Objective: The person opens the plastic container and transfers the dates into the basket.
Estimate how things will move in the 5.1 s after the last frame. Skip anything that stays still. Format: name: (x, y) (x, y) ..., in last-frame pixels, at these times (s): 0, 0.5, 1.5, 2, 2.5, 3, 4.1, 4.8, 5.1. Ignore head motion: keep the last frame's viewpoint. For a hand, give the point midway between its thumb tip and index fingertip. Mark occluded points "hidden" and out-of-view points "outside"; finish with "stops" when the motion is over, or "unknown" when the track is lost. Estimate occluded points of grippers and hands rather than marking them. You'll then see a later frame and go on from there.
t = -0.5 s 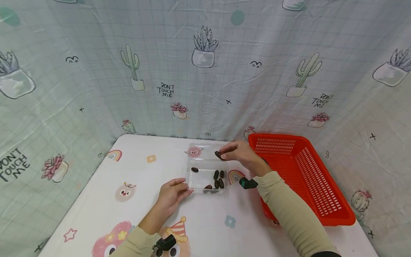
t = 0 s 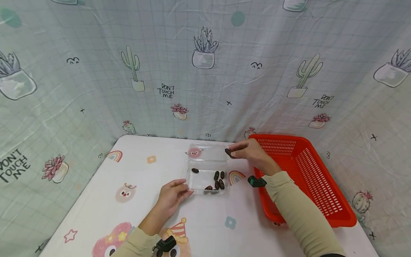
dark brown date: (229, 152) (238, 150) (253, 148) (259, 147) (265, 147) (268, 148) (274, 154) (274, 157) (275, 158)
right hand: (229, 152) (239, 150) (253, 147) (260, 146) (264, 146) (268, 147) (275, 153) (276, 157) (276, 159)

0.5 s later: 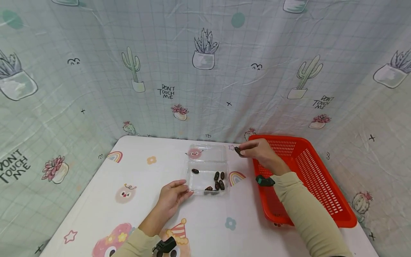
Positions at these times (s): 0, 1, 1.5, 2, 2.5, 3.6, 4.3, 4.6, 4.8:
dark brown date: (238, 151) (253, 149) (259, 147) (265, 148) (268, 148) (274, 154) (274, 158) stops
right hand: (239, 150) (253, 148) (260, 147) (264, 147) (268, 148) (275, 154) (276, 158) stops

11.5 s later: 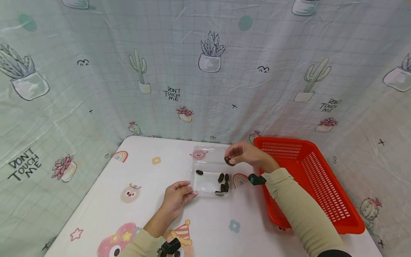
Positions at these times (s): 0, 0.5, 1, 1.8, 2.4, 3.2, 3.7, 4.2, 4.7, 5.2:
reddish brown date: (228, 161) (245, 154) (258, 153) (276, 153) (282, 154) (284, 160) (283, 163) stops
right hand: (226, 161) (243, 154) (259, 152) (274, 152) (281, 153) (284, 160) (283, 163) (284, 163) (275, 145) (260, 142)

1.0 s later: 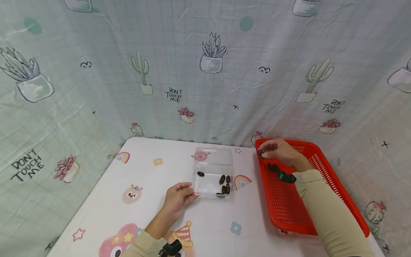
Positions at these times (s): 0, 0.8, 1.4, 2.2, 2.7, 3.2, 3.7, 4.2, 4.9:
reddish brown date: (260, 153) (278, 154) (284, 155) (286, 162) (285, 164) stops
right hand: (260, 153) (276, 153) (283, 154) (286, 161) (285, 164) (286, 164) (277, 146) (262, 143) (244, 147)

